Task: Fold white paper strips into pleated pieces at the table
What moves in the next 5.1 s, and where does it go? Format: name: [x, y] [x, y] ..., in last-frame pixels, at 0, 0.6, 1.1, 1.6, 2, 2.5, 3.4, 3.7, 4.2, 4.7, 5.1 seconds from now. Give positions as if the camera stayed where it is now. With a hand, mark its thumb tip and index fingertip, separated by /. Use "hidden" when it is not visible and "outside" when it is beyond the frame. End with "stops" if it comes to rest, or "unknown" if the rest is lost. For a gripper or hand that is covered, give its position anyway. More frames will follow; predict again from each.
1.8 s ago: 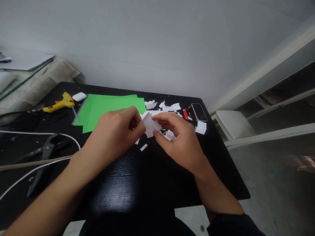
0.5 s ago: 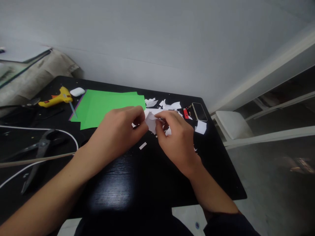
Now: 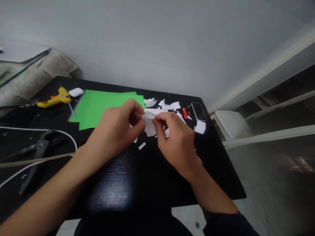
creased white paper strip: [149, 123] [150, 124] [150, 124] [150, 126] [151, 126] [151, 131] [155, 123] [154, 126] [156, 125] [160, 116] [164, 112]
left hand: [143, 121]/[142, 118] [144, 121]/[146, 121] [143, 120]/[148, 121] [144, 122]/[147, 121] [147, 119]/[148, 121] [147, 121]/[148, 124] [153, 117]/[154, 114] [150, 115]/[153, 115] [150, 116]/[155, 118] [147, 112]/[151, 107] [146, 106]/[151, 104]
right hand: [159, 121]/[154, 123] [159, 123]/[153, 122] [157, 121]/[155, 124] [158, 122]/[155, 125] [157, 122]/[156, 124] [165, 122]/[159, 110] [160, 120]/[159, 116] [161, 121]/[162, 115] [168, 114]/[164, 108] [165, 116]/[169, 108] [170, 112]/[172, 108]

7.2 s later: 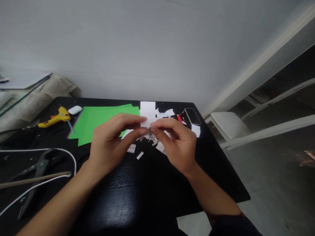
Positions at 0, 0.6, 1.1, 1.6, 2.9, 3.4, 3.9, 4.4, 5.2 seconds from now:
creased white paper strip: [148, 120] [151, 117] [150, 121] [150, 122] [151, 122] [153, 123] [151, 126] [154, 125] [153, 123]
left hand: [145, 130]/[146, 120] [145, 128]/[142, 125] [145, 128]/[136, 122] [145, 128]/[140, 121] [144, 126]/[143, 129] [145, 128]/[145, 125] [145, 129]/[143, 129] [144, 128]/[145, 128] [143, 126]/[142, 129]
right hand: [152, 130]/[150, 126] [151, 131]/[155, 126] [150, 132]/[160, 124] [149, 131]/[160, 124] [148, 130]/[151, 127] [150, 130]/[151, 125] [149, 131]/[151, 127] [150, 131]/[150, 123] [149, 131]/[152, 125]

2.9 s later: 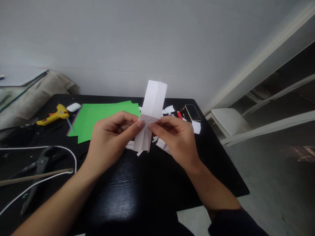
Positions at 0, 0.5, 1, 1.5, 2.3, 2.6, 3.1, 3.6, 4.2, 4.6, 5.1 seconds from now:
left hand: [144, 122]/[142, 125] [144, 124]/[144, 121] [145, 125]/[143, 125] [144, 124]/[145, 124] [143, 122]/[142, 125] [142, 123]/[142, 125] [144, 122]/[143, 125] [146, 125]/[144, 128] [146, 125]/[145, 128] [146, 125]/[146, 130] [146, 127]/[145, 132]

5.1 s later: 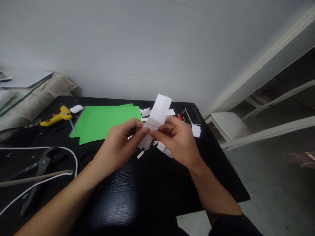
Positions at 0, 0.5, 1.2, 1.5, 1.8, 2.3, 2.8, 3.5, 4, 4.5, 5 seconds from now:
creased white paper strip: [154, 123] [152, 130] [148, 149] [147, 151] [146, 155] [141, 152] [142, 152] [142, 152] [142, 153] [139, 154] [142, 151]
left hand: [149, 129]/[147, 134] [148, 137]/[146, 131] [142, 160]/[140, 149] [141, 159]/[139, 151] [140, 158]/[139, 151] [138, 158]/[139, 155] [140, 160]/[140, 156] [138, 160]/[141, 156] [138, 159]/[139, 156] [139, 158]/[137, 151] [138, 158]/[138, 155]
right hand: [148, 133]/[152, 124] [154, 126]/[156, 133] [144, 154]/[147, 148] [145, 152]/[147, 150] [143, 154]/[145, 153] [143, 157]/[148, 155] [144, 159]/[144, 153] [146, 158]/[144, 156] [146, 158]/[145, 156] [145, 158]/[145, 156] [143, 159]/[148, 154]

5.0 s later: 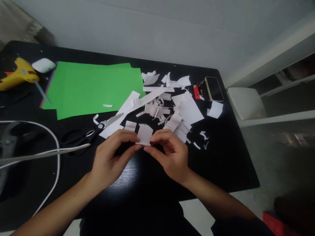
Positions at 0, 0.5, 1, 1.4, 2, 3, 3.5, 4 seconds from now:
creased white paper strip: [144, 136] [143, 137] [145, 138] [146, 139] [150, 141] [145, 140] [138, 166] [138, 164]
right hand: [145, 148]/[152, 141] [146, 146]/[155, 139] [145, 145]/[151, 143] [146, 146]/[156, 121] [145, 148]/[155, 122] [144, 146]/[150, 136] [150, 141]/[146, 142] [143, 146]/[146, 142]

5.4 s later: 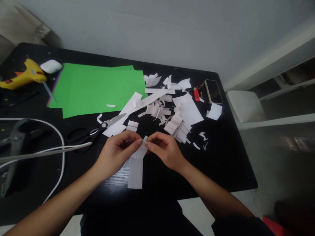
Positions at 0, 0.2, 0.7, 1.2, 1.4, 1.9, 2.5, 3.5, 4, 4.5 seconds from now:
creased white paper strip: [137, 163] [143, 168] [142, 149] [144, 145] [143, 142] [144, 144] [140, 160] [138, 159] [134, 154] [134, 154]
left hand: [142, 140]/[141, 143] [144, 147]/[143, 151] [137, 138]/[135, 146] [140, 143]/[140, 142] [142, 143]/[143, 140] [142, 141]/[142, 138] [137, 143]/[144, 145] [143, 143]/[143, 144] [137, 138]/[136, 142] [138, 138]/[137, 141]
right hand: [145, 144]/[148, 145] [144, 150]/[147, 151] [150, 139]/[152, 141] [150, 140]/[151, 140] [149, 142]/[149, 141] [145, 144]/[149, 136] [149, 141]/[147, 139] [145, 145]/[146, 144] [151, 139]/[153, 141] [151, 139]/[152, 141]

